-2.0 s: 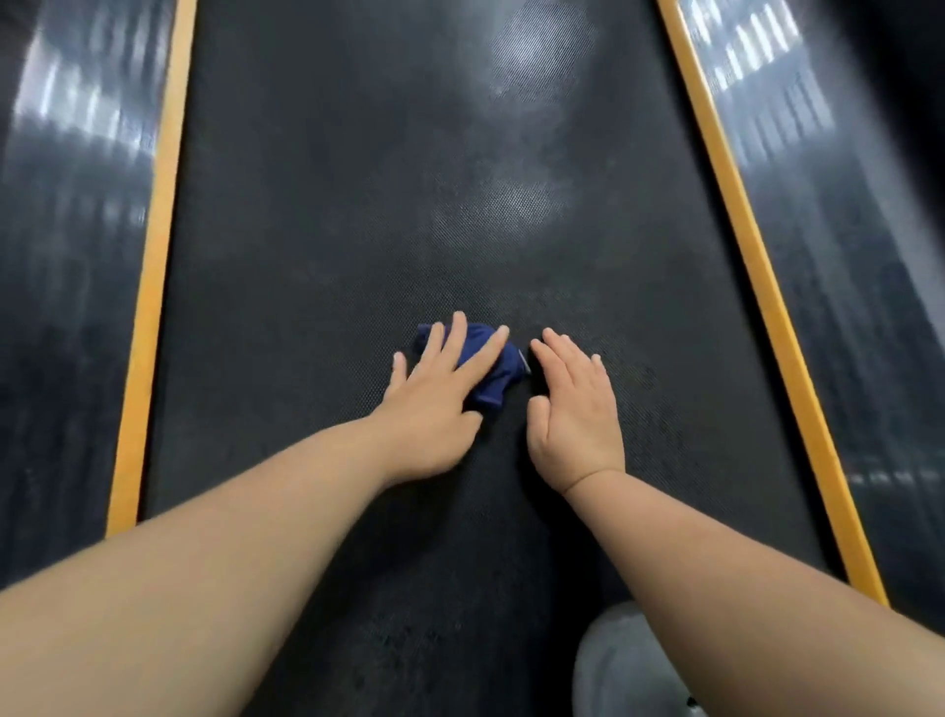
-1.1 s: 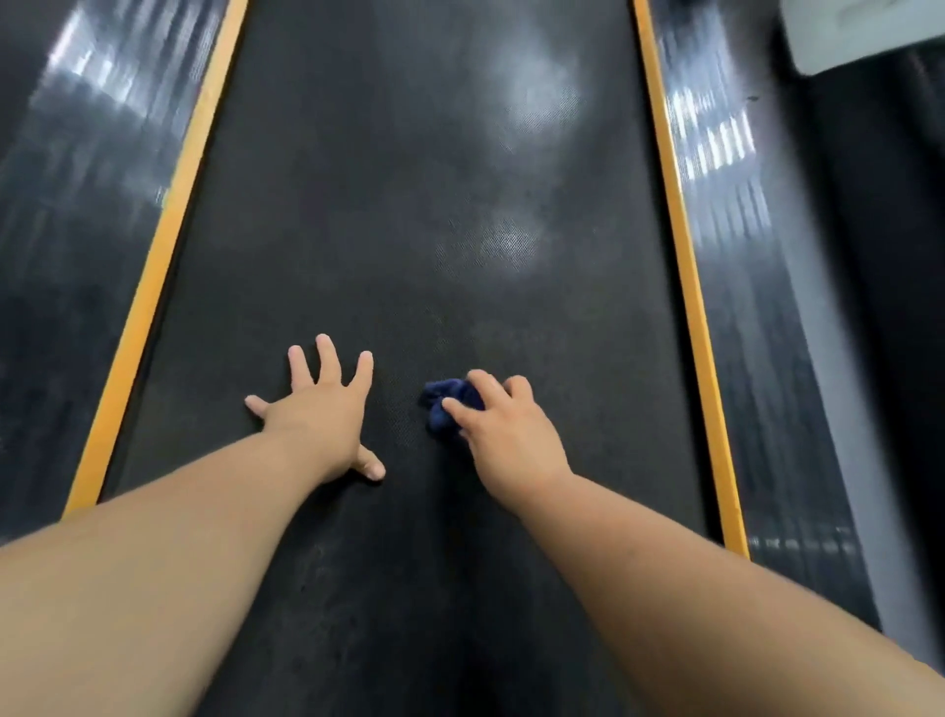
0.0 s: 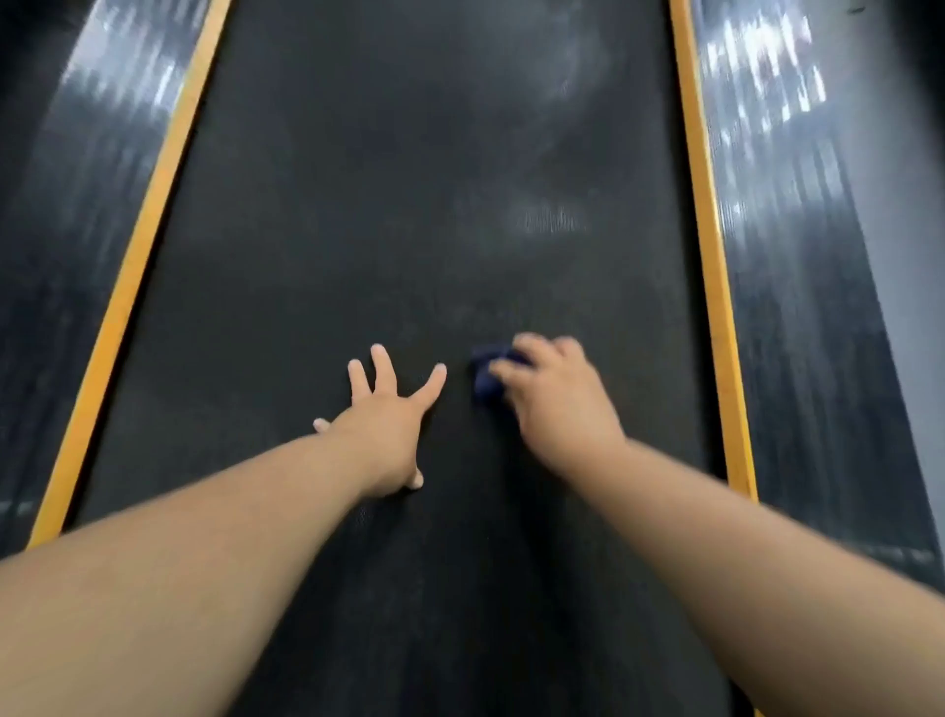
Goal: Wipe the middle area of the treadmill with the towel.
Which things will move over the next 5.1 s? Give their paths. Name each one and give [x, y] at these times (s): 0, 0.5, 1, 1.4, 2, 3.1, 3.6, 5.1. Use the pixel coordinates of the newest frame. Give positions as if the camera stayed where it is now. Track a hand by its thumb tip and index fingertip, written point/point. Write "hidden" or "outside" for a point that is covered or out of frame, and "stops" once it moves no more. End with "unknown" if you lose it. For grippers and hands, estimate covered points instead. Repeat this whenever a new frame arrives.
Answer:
small blue towel: [502, 371] [519, 424] [551, 424] [565, 321] [606, 319] [646, 337] [646, 259] [642, 495]
left hand: [420, 477]/[443, 358] [456, 462]/[441, 358] [516, 472]/[498, 360] [519, 492]/[504, 365] [517, 510]/[508, 372] [576, 499]/[557, 361] [576, 497]/[555, 360] [551, 591]/[553, 432]
right hand: [510, 389]/[495, 374] [546, 459]/[518, 432] [560, 477]/[545, 433] [566, 352]/[554, 314] [607, 339]/[597, 306] [664, 355]/[647, 337] [667, 273]/[649, 248] [664, 510]/[643, 471]

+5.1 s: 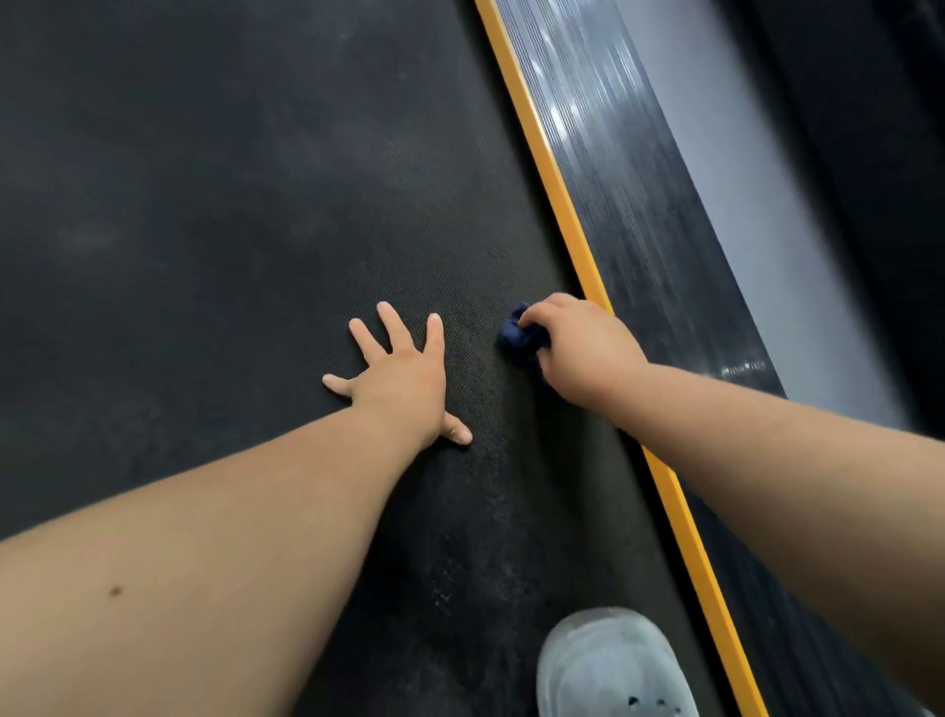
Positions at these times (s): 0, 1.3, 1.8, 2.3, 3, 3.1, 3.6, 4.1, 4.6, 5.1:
small blue towel: [523, 336] [530, 306] [533, 360] [530, 409] [505, 352] [507, 398] [489, 383] [440, 415] [482, 425] [491, 448]
left hand: [474, 442]/[435, 312] [474, 439]/[436, 307] [476, 439]/[437, 308] [469, 443]/[435, 309] [465, 441]/[434, 306] [473, 441]/[437, 310] [419, 484]/[341, 366] [418, 480]/[339, 364] [537, 470]/[527, 419] [518, 481]/[514, 459]
right hand: [542, 340]/[519, 316] [551, 311]/[530, 290] [553, 359]/[534, 333] [552, 419]/[538, 406] [516, 358]/[504, 333] [516, 403]/[500, 377] [494, 389]/[485, 369] [442, 422]/[430, 400] [548, 384]/[545, 341] [546, 388]/[545, 344]

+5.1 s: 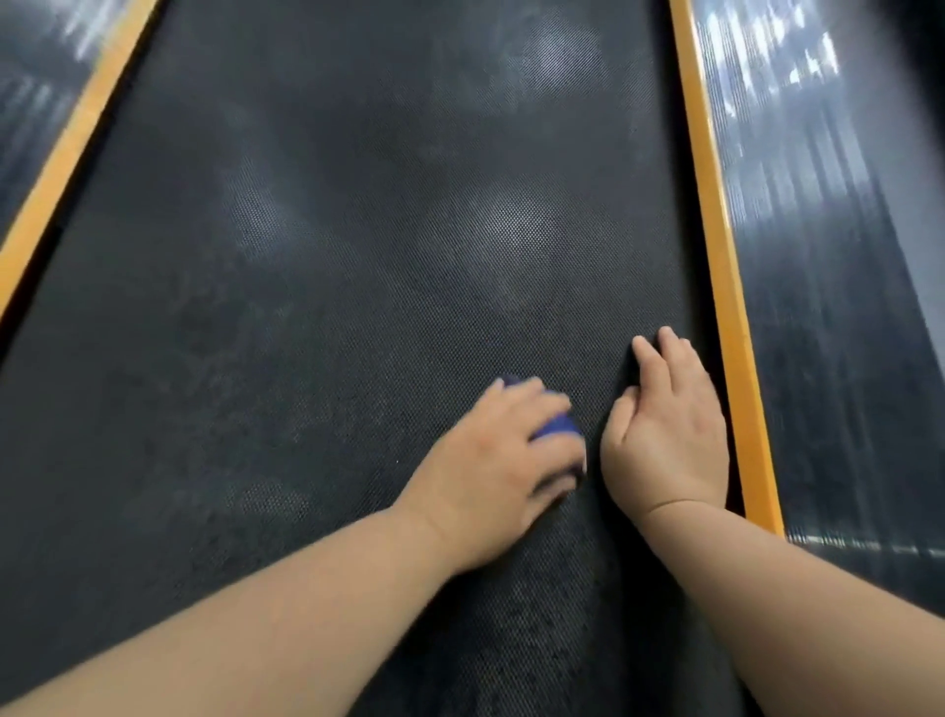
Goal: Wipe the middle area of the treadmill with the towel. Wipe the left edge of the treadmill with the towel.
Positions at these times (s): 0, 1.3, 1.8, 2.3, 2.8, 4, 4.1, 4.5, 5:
small blue towel: [546, 426] [425, 285] [399, 318] [385, 319] [362, 303] [262, 306] [252, 307] [206, 360] [107, 399]
left hand: [568, 474]/[569, 452] [446, 297]/[436, 259] [418, 338]/[422, 301] [394, 321]/[404, 300] [371, 314]/[371, 292] [105, 475]/[118, 370] [110, 474]/[118, 370] [27, 410]/outside outside
right hand: [633, 388]/[645, 342] [626, 379]/[633, 331] [541, 387]/[528, 330] [540, 385]/[526, 338] [502, 383]/[486, 339] [260, 316]/[248, 288] [247, 329]/[251, 301] [221, 370]/[189, 347] [117, 405]/[81, 385]

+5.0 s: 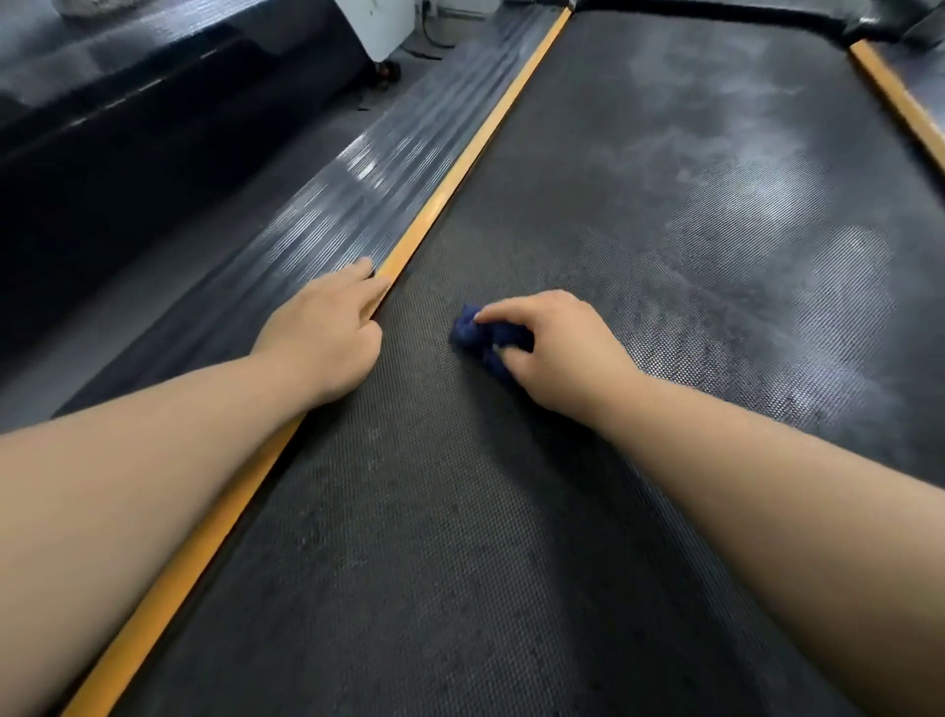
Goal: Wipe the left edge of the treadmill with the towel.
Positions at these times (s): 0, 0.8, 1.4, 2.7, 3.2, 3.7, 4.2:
small blue towel: [492, 339] [416, 312] [428, 260] [344, 401] [323, 406] [320, 415] [296, 511]
left hand: [366, 312]/[387, 279] [347, 305]/[360, 293] [351, 298]/[369, 267] [224, 440]/[249, 381] [201, 525]/[225, 441] [194, 533]/[225, 451] [187, 535]/[226, 461]
right hand: [502, 343]/[473, 323] [409, 317]/[405, 301] [430, 267]/[420, 260] [334, 426]/[356, 423] [323, 430]/[336, 394] [300, 442]/[320, 376] [284, 534]/[295, 504]

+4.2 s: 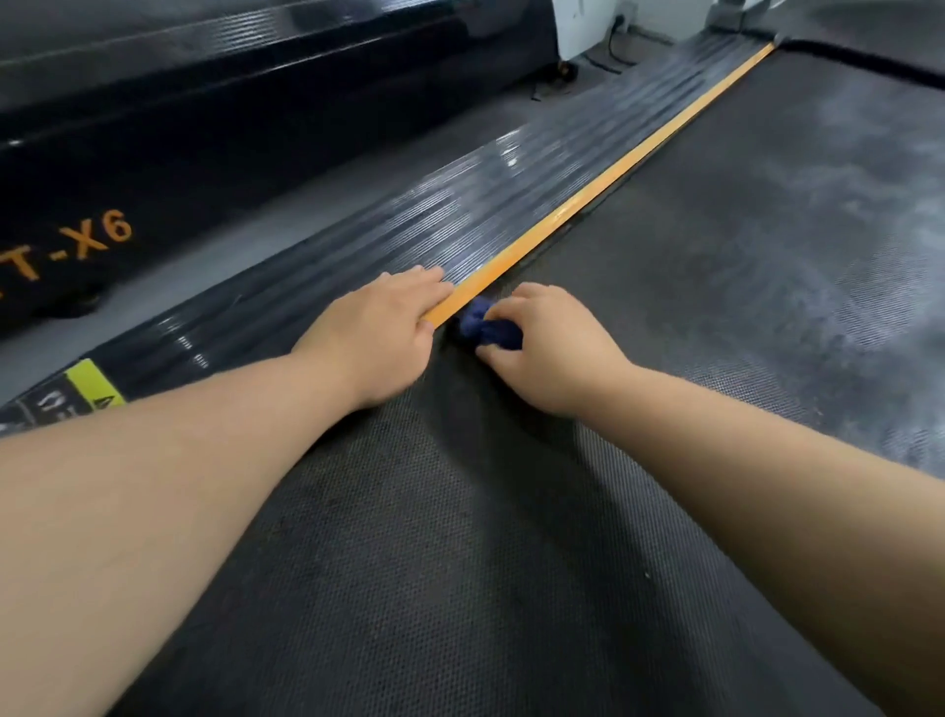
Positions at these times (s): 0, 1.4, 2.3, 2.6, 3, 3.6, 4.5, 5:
small blue towel: [489, 327] [568, 286] [631, 324] [597, 427] [660, 355] [664, 400] [737, 446] [792, 486]
left hand: [427, 308]/[455, 277] [423, 318]/[458, 276] [526, 452]/[521, 364] [525, 459]/[516, 364] [523, 460]/[513, 365] [591, 498]/[577, 375] [593, 493]/[581, 369] [744, 511]/[751, 377]
right hand: [480, 336]/[485, 325] [569, 291]/[568, 277] [652, 332]/[632, 306] [621, 436]/[590, 399] [682, 373]/[653, 342] [690, 422]/[665, 384] [775, 473]/[738, 425] [837, 504]/[806, 440]

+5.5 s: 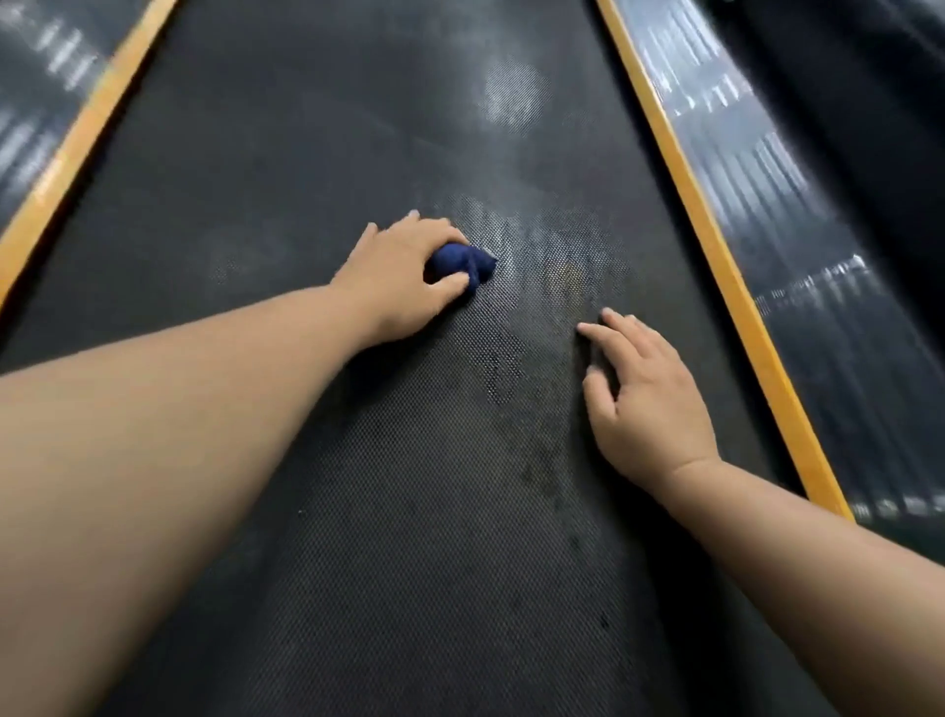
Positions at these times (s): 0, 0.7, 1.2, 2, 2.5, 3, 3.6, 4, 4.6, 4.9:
small blue towel: [459, 265] [482, 297] [527, 272] [611, 378] [618, 310] [665, 434] [729, 510] [690, 364] [740, 423] [719, 325]
left hand: [469, 274]/[473, 238] [486, 315]/[497, 285] [528, 285]/[537, 243] [622, 397]/[633, 357] [618, 311]/[630, 267] [635, 444]/[676, 411] [751, 554]/[773, 489] [683, 380]/[708, 338] [740, 449]/[769, 422] [742, 344]/[725, 303]
right hand: [594, 366]/[584, 326] [593, 364]/[582, 329] [648, 380]/[634, 330] [712, 464]/[689, 421] [718, 472]/[700, 439] [806, 466]/[819, 396] [799, 474]/[817, 397] [800, 470]/[819, 395] [797, 469]/[810, 397] [821, 465]/[816, 395]

